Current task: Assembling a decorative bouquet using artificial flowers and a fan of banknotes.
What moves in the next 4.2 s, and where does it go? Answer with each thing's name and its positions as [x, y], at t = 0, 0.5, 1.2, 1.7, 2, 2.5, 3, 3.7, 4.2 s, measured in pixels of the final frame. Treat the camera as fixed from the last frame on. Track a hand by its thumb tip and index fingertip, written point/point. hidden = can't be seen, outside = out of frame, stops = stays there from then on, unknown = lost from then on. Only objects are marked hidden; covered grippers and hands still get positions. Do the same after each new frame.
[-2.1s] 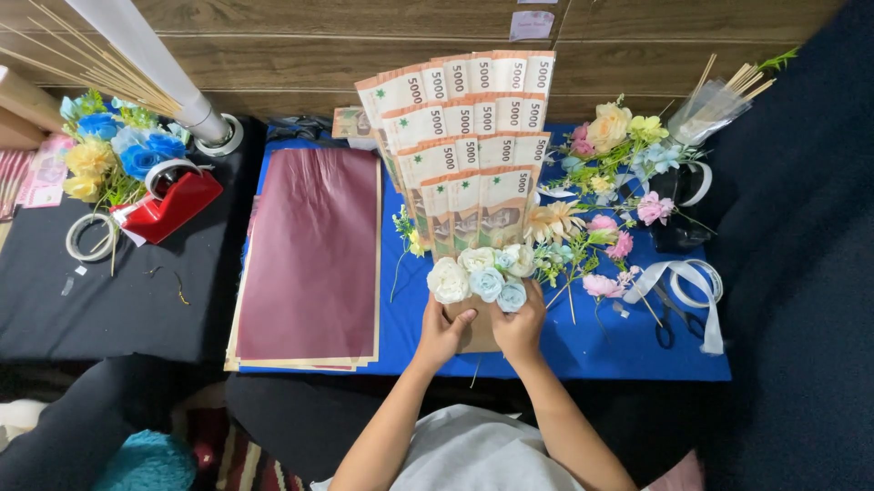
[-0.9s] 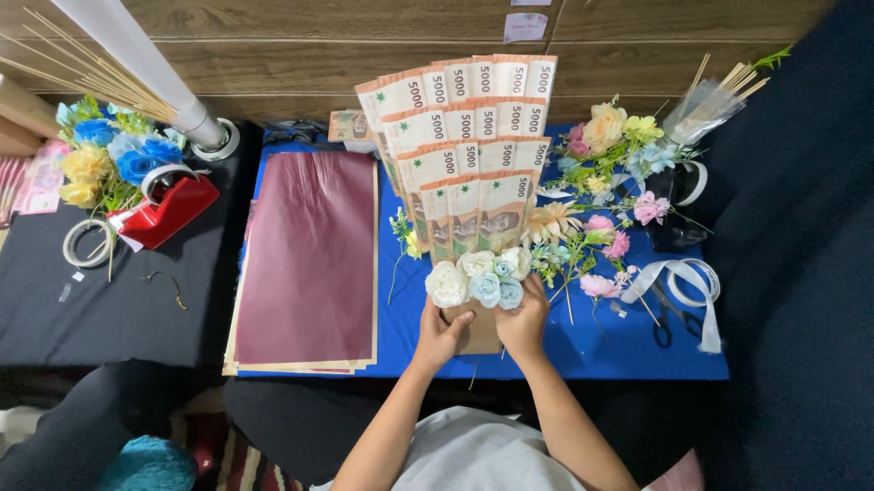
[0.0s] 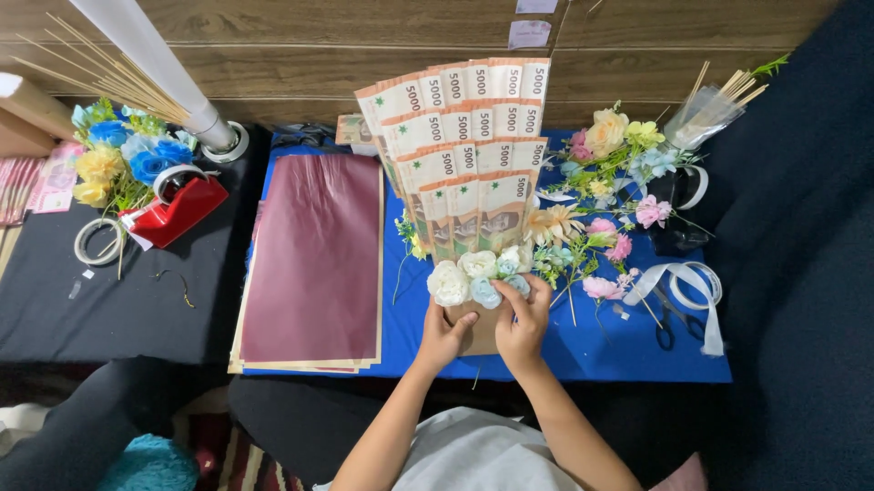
left hand: [476, 311]/[447, 270] [472, 307]/[442, 267] [468, 296]/[464, 300] [462, 300]/[465, 307] [464, 297]/[464, 299] [463, 295]/[462, 297] [468, 309]/[453, 279] [458, 287]/[442, 280] [505, 313]/[483, 277]
right hand: [510, 290]/[495, 281] [471, 317]/[502, 284] [488, 326]/[487, 289] [490, 325]/[485, 294] [489, 318]/[489, 283] [482, 318]/[488, 281] [472, 316]/[485, 283] stops

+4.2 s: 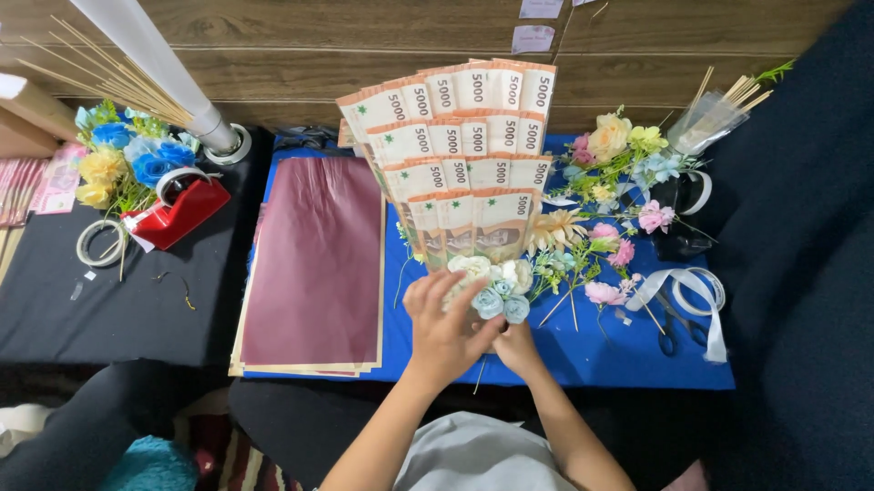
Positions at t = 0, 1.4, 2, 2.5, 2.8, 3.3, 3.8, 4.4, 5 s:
banknote fan bouquet with flowers and brown base: [468, 214] [467, 214] [585, 181] [616, 197] [622, 200] [621, 204] [551, 198] [500, 207] [497, 211]
light blue flower sprig with green leaves: hidden hidden [492, 292] [492, 292] [492, 292] [506, 292] [409, 276] [453, 340] [476, 358]
pale blue rose on a stem: hidden hidden [462, 287] [437, 275] [423, 274] stops
left hand: [505, 317]/[483, 281] [435, 279]/[427, 282] [438, 313]/[431, 300] [428, 296]/[429, 295] [414, 293]/[406, 286] [496, 327]/[488, 327] [466, 293]/[453, 286] [468, 294]/[461, 298] [478, 305]/[477, 304]
right hand: [468, 323]/[488, 288] [472, 322]/[477, 295] [534, 299]/[560, 273] [568, 299]/[593, 278] [572, 296]/[592, 280] [574, 301]/[599, 278] [519, 312]/[538, 283] [491, 317]/[507, 292] [483, 316]/[500, 291]

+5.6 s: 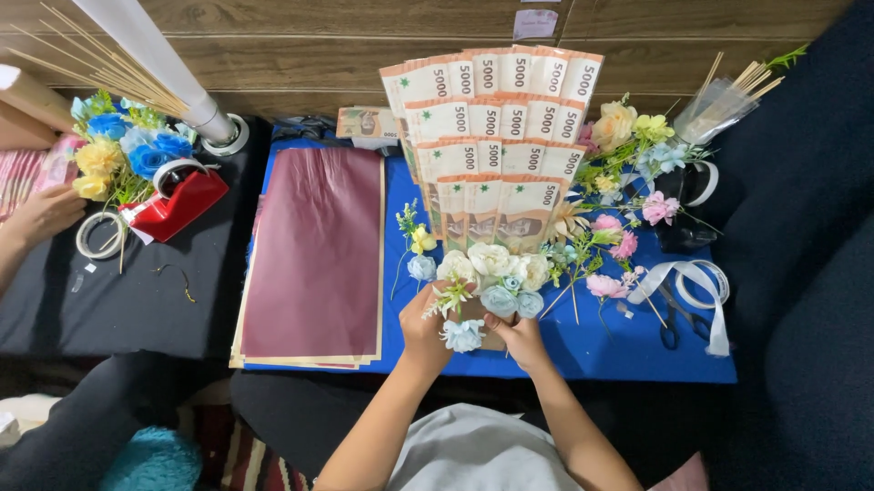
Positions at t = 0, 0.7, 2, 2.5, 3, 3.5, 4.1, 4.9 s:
light blue flower sprig with green leaves: [459, 325] [470, 314] [466, 322] [474, 346] [471, 314] [467, 304] [482, 291] [468, 304]
left hand: [463, 283]/[465, 285] [462, 285]/[464, 276] [477, 277]/[468, 278] [489, 296]/[487, 293] [479, 288]/[476, 278] [474, 282]/[470, 287] [479, 286]/[476, 294] [472, 280]/[470, 292]

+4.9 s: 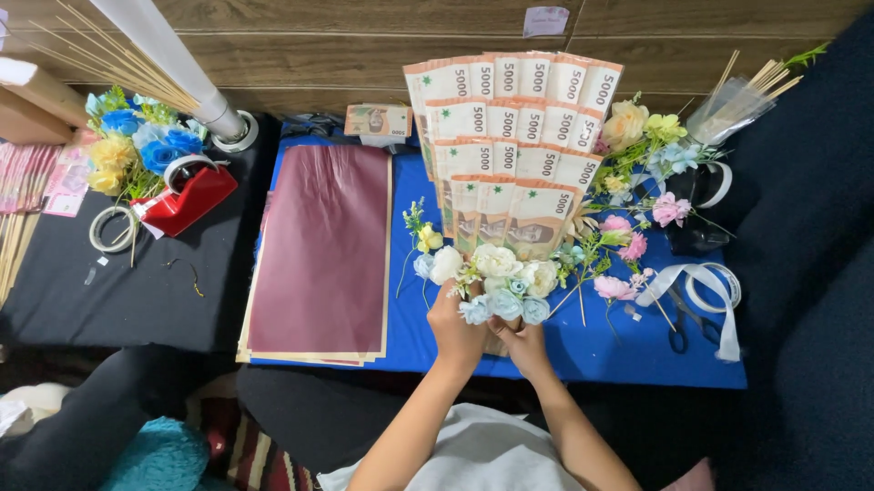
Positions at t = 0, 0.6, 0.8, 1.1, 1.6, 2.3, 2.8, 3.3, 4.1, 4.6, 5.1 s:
banknote fan bouquet with flowers and brown base: [508, 206] [503, 208] [501, 209] [502, 210] [504, 206] [507, 209] [507, 202] [507, 205] [504, 202] [501, 203] [489, 206]
light blue flower sprig with green leaves: [472, 304] [441, 293] [443, 295] [467, 292] [479, 287] [484, 283] [481, 282] [474, 284] [460, 289] [481, 286] [484, 283]
left hand: [477, 281]/[475, 292] [472, 281]/[464, 282] [470, 278]/[462, 280] [471, 289]/[467, 291] [469, 306]/[459, 283] [482, 298]/[468, 280] [476, 301]/[466, 282] [480, 292]/[474, 278] [457, 288]/[436, 281] [475, 290]/[456, 276] [470, 297]/[466, 272]
right hand: [487, 318]/[510, 287] [485, 321]/[508, 289] [479, 322]/[500, 290] [480, 323]/[500, 291] [491, 323]/[511, 287] [504, 332]/[517, 279] [507, 329]/[514, 289] [499, 324]/[514, 284] [484, 316]/[507, 283] stops

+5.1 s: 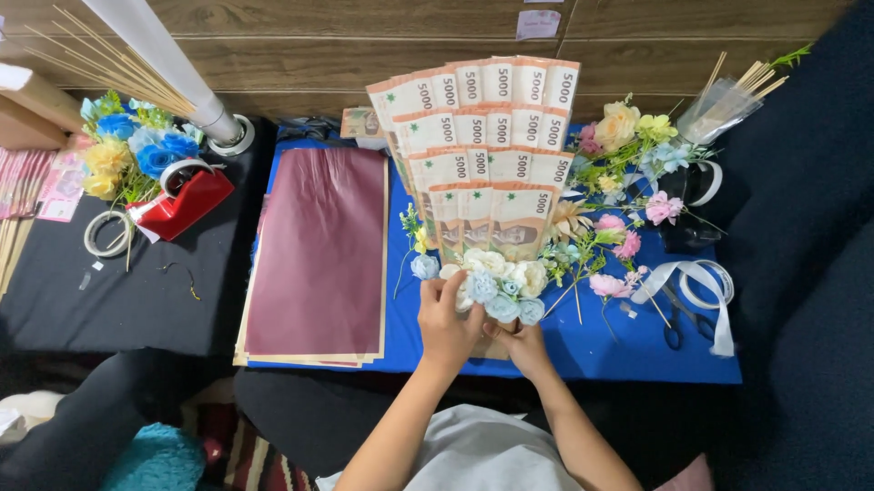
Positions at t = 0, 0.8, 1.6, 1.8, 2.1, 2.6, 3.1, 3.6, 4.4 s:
light blue flower sprig with green leaves: [481, 285] [471, 296] [479, 301] [476, 298] [478, 291] [487, 297] [486, 307] [491, 309] [471, 295]
left hand: [468, 298]/[463, 274] [455, 305]/[461, 279] [503, 305]/[467, 287] [491, 297]/[469, 279] [511, 309]/[461, 280] [447, 304]/[453, 265] [463, 311]/[451, 272] [460, 317]/[459, 275] [455, 310]/[439, 268]
right hand: [480, 319]/[502, 286] [479, 324]/[493, 294] [499, 332]/[497, 310] [489, 323]/[501, 292] [489, 320]/[499, 293] [490, 319]/[505, 293] [492, 316]/[531, 289] [495, 316]/[510, 292] [498, 308]/[511, 282]

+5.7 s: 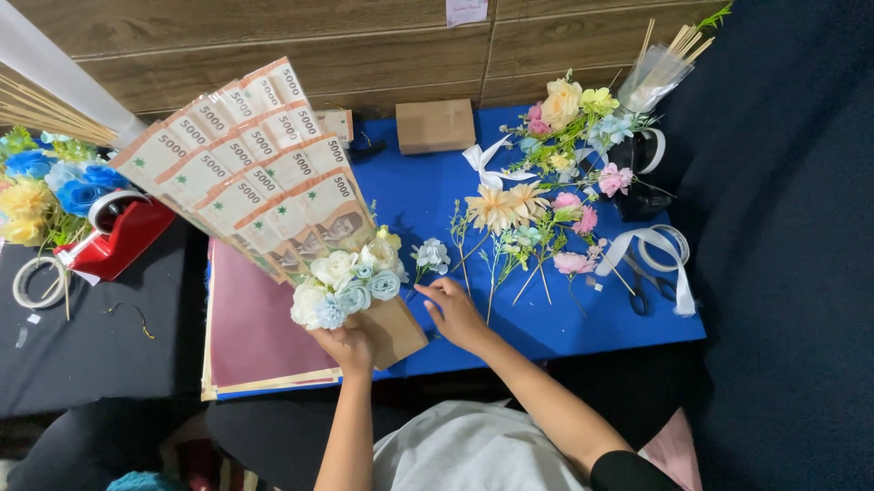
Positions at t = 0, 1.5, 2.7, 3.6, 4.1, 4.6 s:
banknote fan bouquet with flowers and brown base: [289, 218] [238, 239] [310, 230] [390, 206] [395, 207] [398, 209]
light blue flower sprig with green leaves: [329, 314] [284, 335] [353, 329] [393, 319] [418, 312] [424, 320]
pale blue rose on a stem: [384, 273] [384, 273] [468, 254] [422, 318] [510, 250] [478, 245]
left hand: [338, 329]/[307, 293] [294, 329]/[272, 304] [357, 319]/[344, 303] [393, 299]/[373, 284] [402, 293]/[387, 285] [404, 295]/[396, 291]
right hand: [426, 303]/[416, 290] [468, 292]/[469, 288] [439, 290]/[435, 285] [446, 315]/[451, 318] [487, 287]/[489, 285] [492, 282]/[494, 283]

